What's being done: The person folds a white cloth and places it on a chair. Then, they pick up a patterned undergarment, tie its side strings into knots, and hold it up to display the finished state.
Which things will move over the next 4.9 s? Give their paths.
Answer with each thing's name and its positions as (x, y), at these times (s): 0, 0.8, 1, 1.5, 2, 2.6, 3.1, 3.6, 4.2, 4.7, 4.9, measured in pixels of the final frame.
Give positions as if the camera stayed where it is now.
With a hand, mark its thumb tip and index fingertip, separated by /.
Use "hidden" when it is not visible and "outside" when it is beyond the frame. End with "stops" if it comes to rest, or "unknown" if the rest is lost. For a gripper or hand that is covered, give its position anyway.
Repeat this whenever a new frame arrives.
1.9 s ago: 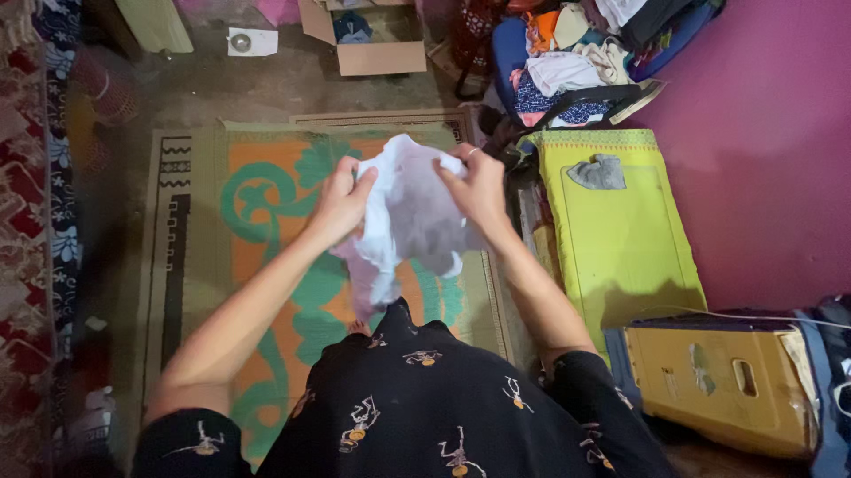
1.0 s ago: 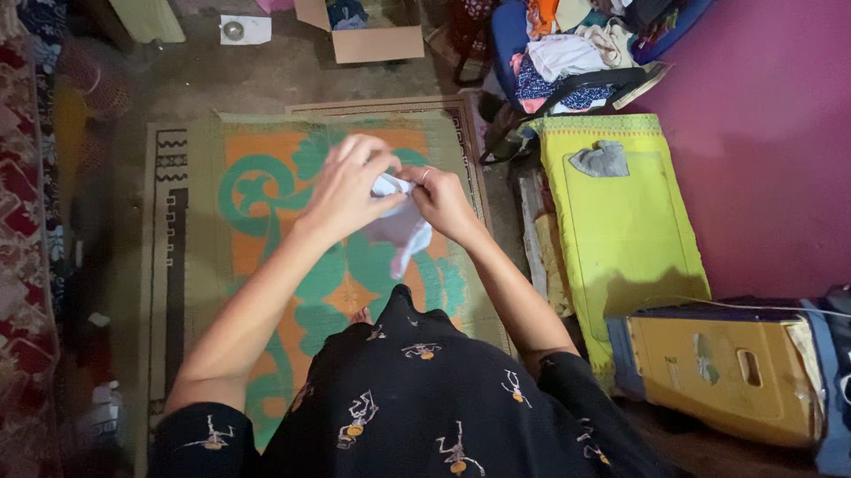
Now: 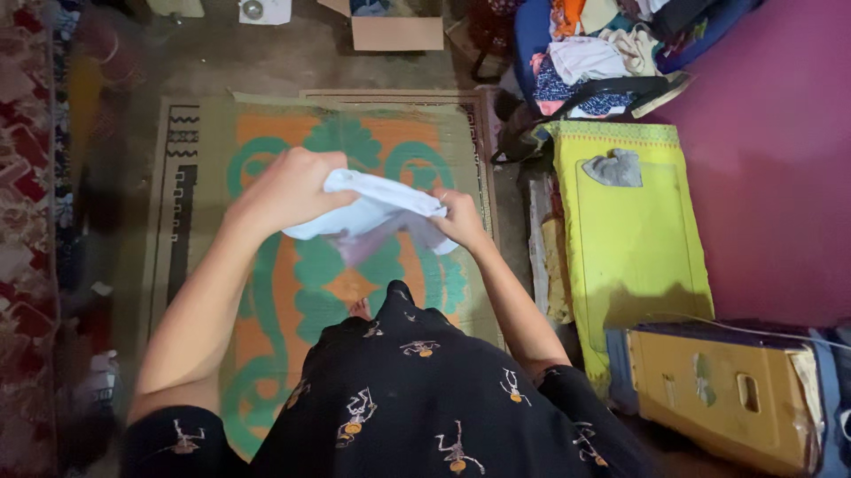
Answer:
white cloth: (376, 212) (372, 213) (356, 215) (387, 283) (366, 277) (401, 204) (356, 229) (342, 212) (431, 118) (494, 17) (504, 6)
left hand: (356, 196)/(341, 179) (313, 125)/(322, 126) (299, 129)/(306, 131) (355, 265)/(380, 276) (378, 267)/(388, 262) (360, 227)/(372, 224) (340, 217)/(370, 208) (316, 192)/(354, 191) (396, 149)/(402, 147) (458, 73)/(461, 44) (472, 61)/(481, 18)
right hand: (428, 215)/(428, 200) (428, 220)/(393, 231) (423, 259)/(391, 264) (455, 259)/(411, 261) (407, 301)/(384, 230) (403, 220)/(429, 205) (374, 225)/(367, 217) (376, 207)/(377, 192) (444, 150)/(450, 120) (487, 87)/(490, 67) (535, 39)/(524, 41)

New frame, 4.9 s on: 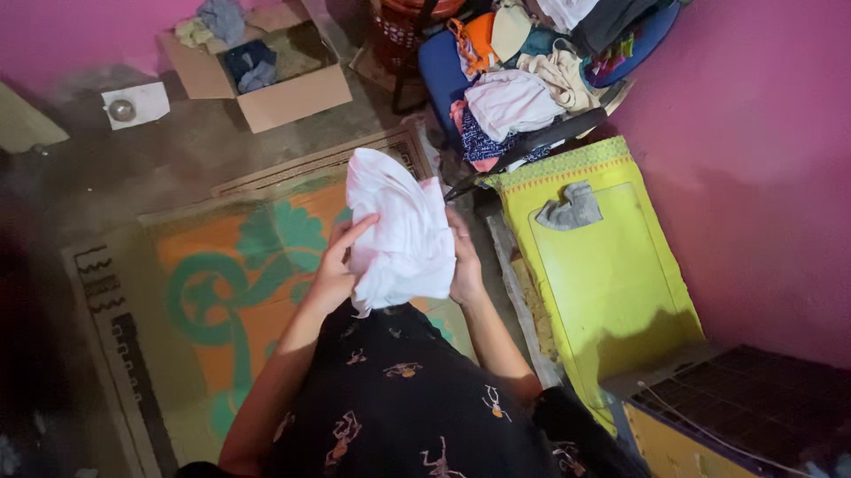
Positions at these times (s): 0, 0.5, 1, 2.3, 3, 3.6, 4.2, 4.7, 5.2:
white cloth: (399, 234) (406, 118) (439, 39) (500, 32) (506, 15) (502, 10) (502, 10) hidden hidden
left hand: (384, 269)/(377, 218) (387, 147)/(392, 90) (400, 81)/(414, 46) outside (457, 4)/outside outside (380, 137)/(421, 156) (318, 275)/(350, 306) (308, 388)/(323, 436)
right hand: (449, 226)/(438, 203) (418, 124)/(428, 108) (449, 56)/(457, 51) (464, 38)/(501, 23) (465, 24)/(506, 4) outside (378, 129)/(409, 160) (324, 264)/(342, 306) (313, 374)/(316, 444)

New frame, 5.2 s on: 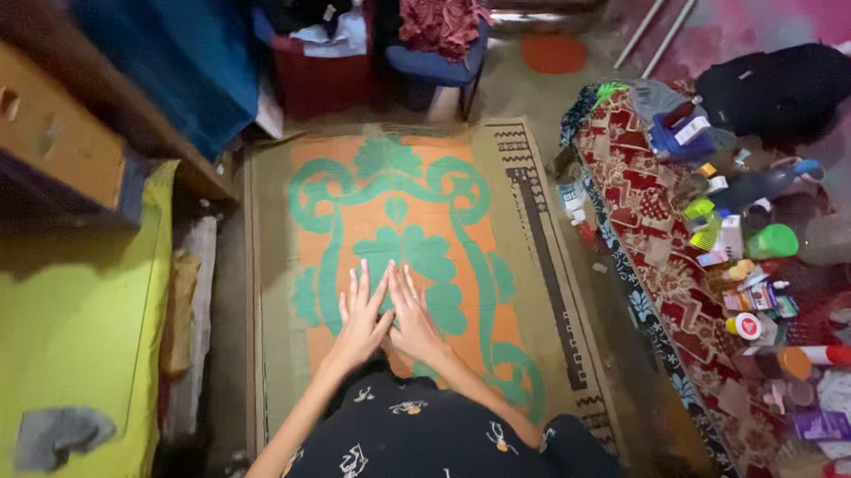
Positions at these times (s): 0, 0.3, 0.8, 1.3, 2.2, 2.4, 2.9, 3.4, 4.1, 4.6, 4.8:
white patterned undergarment with side strings: hidden hidden hidden outside outside outside outside outside (319, 119) (314, 124) (320, 140)
left hand: (394, 311)/(386, 269) (393, 210)/(373, 163) (416, 81)/(404, 63) (421, 6)/outside outside outside outside outside (317, 43)/(286, 43) (400, 159)/(388, 162) (417, 165)/(408, 170)
right hand: (388, 321)/(391, 266) (389, 227)/(404, 168) (433, 68)/(423, 52) outside outside outside outside outside outside outside outside/(218, 14)

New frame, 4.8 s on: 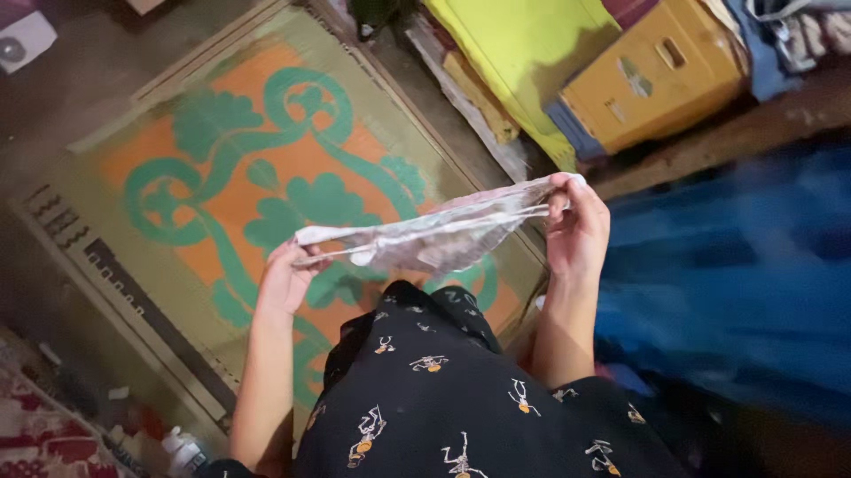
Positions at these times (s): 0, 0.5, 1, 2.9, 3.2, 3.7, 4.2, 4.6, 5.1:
white patterned undergarment with side strings: (439, 236) (394, 147) (343, 110) (201, 119) (206, 106) (226, 154) (256, 137) (289, 79) (315, 101)
left hand: (304, 254)/(309, 241) (235, 174)/(237, 157) (337, 123)/(314, 104) unknown
right hand: (576, 185)/(558, 181) (515, 51)/(499, 46) outside (311, 165)/(305, 166) (273, 166)/(273, 154) (323, 89)/(321, 90) (335, 13)/(330, 13) outside (285, 5)/outside

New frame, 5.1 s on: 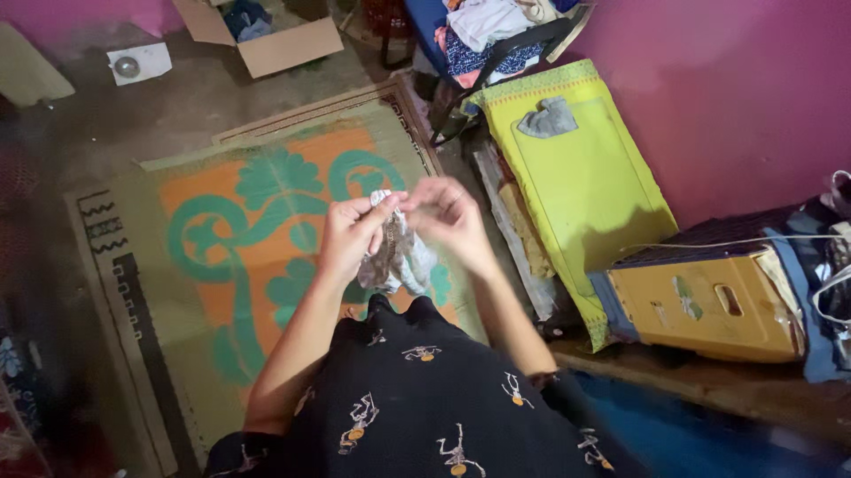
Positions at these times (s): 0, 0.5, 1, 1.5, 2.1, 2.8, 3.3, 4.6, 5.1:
white patterned undergarment with side strings: (394, 250) (379, 255) (356, 230) (361, 254) (348, 259) (362, 269) (356, 271) (361, 255) (353, 266)
left hand: (392, 199)/(403, 200) (360, 189)/(374, 204) (393, 250)/(392, 250) (363, 225)/(378, 227) (364, 239)/(372, 228) (356, 251)/(368, 238) (358, 244)/(363, 254) (291, 230)/(318, 237) (332, 237)/(366, 245)
right hand: (411, 213)/(420, 173) (437, 208)/(422, 218) (372, 231)/(366, 230) (387, 244)/(380, 227) (361, 252)/(363, 234) (371, 242)/(364, 235) (395, 215)/(391, 202) (480, 184)/(476, 173) (361, 271)/(358, 240)

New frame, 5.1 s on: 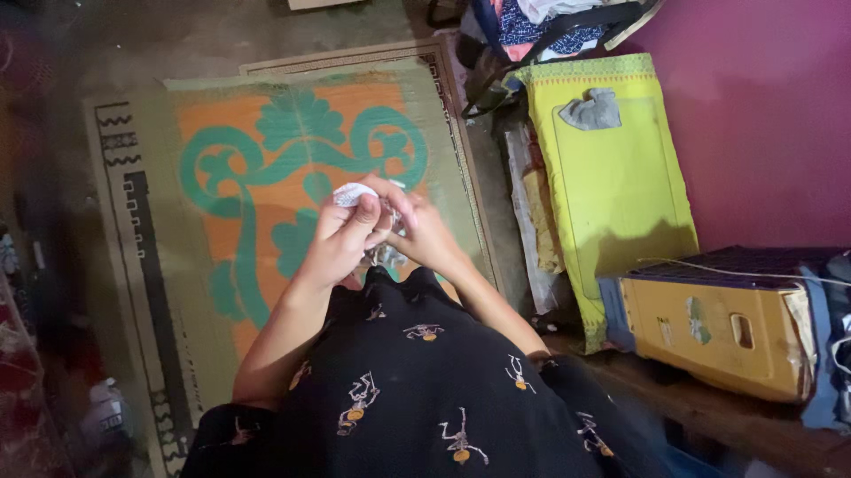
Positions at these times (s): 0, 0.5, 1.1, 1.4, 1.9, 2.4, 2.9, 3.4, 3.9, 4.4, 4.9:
white patterned undergarment with side strings: (376, 228) (353, 237) (420, 235) (420, 237) (407, 237) (401, 235) (402, 223) (393, 231) (400, 232) (387, 240) (373, 233)
left hand: (365, 195)/(397, 209) (309, 179)/(349, 163) (434, 255)/(434, 244) (440, 240)/(442, 221) (418, 214)/(430, 229) (399, 200)/(406, 212) (270, 165)/(282, 183) (344, 192)/(358, 191) (413, 230)/(417, 226) (387, 209)/(395, 215) (365, 187)/(384, 199)
right hand: (380, 235)/(383, 202) (397, 210)/(378, 202) (453, 166)/(421, 132) (446, 170)/(423, 138) (473, 183)/(474, 174) (446, 221)/(442, 219) (540, 204)/(529, 214) (525, 195)/(505, 199) (403, 208)/(384, 194) (404, 230)/(400, 219) (402, 224)/(398, 232)

